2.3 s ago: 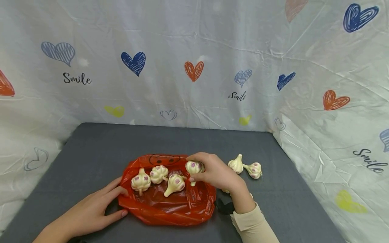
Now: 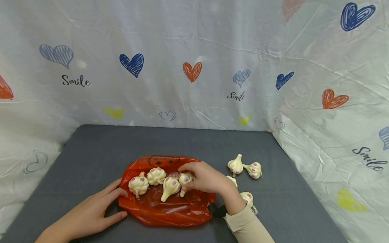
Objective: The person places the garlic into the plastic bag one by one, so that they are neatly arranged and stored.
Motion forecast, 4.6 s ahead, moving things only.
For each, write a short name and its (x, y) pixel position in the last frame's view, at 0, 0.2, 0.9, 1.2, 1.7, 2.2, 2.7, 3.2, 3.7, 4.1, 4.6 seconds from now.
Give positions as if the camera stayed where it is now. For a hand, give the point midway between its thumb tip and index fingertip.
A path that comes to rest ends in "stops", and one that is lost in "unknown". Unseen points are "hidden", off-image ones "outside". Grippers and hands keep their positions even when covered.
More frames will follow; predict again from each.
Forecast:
white garlic bulb with purple marks: (185, 180) (186, 181) (190, 193) stops
right hand: (179, 180) (179, 180) (184, 173) (191, 166) (202, 159) (206, 158) (208, 160) (211, 160) (215, 162) (218, 162) (223, 160)

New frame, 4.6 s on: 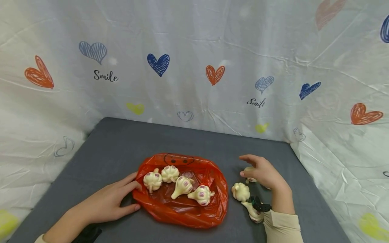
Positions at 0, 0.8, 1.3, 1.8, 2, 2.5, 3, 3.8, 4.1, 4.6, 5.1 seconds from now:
white garlic bulb with purple marks: (275, 179) (275, 179) (275, 179) (275, 179) (275, 179) (275, 179) (276, 181) (275, 170) (272, 164) (271, 158) (263, 155)
right hand: (238, 166) (243, 175) (249, 180) (252, 183) (254, 181) (264, 170) (271, 179) (271, 169) (267, 164) (266, 157) (259, 153)

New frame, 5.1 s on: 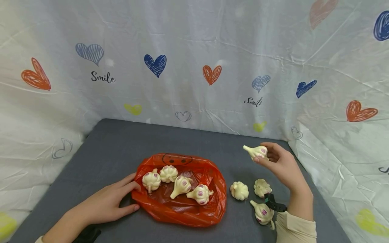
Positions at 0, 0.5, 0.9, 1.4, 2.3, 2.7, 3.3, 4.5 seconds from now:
white garlic bulb with purple marks: (258, 153) (250, 151) (240, 148) (228, 151) (214, 153) (205, 158) (193, 164) (172, 180)
right hand: (256, 152) (247, 149) (238, 147) (226, 150) (211, 153) (202, 157) (190, 164) (168, 179)

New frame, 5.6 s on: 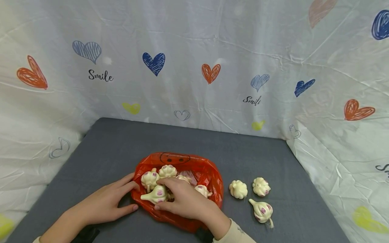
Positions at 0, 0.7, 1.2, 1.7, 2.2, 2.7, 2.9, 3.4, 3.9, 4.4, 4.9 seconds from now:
right hand: (153, 194) (153, 194) (152, 194) (153, 193) (155, 190) (159, 187) (161, 184) (169, 176) (178, 167) (184, 165) (197, 161)

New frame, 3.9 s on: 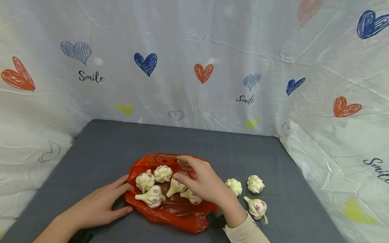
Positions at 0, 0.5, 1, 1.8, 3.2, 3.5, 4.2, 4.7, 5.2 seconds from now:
right hand: (173, 167) (178, 165) (191, 161) (208, 168) (223, 180) (222, 182) stops

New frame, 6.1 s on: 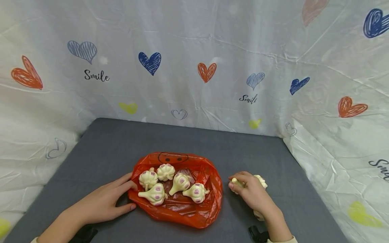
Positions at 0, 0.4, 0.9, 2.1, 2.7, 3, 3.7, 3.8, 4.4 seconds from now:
white garlic bulb: (237, 184) (238, 181) (239, 175) (234, 162) (222, 156) (213, 159) (196, 169) (194, 171) (182, 181)
right hand: (227, 182) (228, 178) (231, 171) (228, 156) (215, 151) (206, 155) (189, 166) (186, 168) (172, 179)

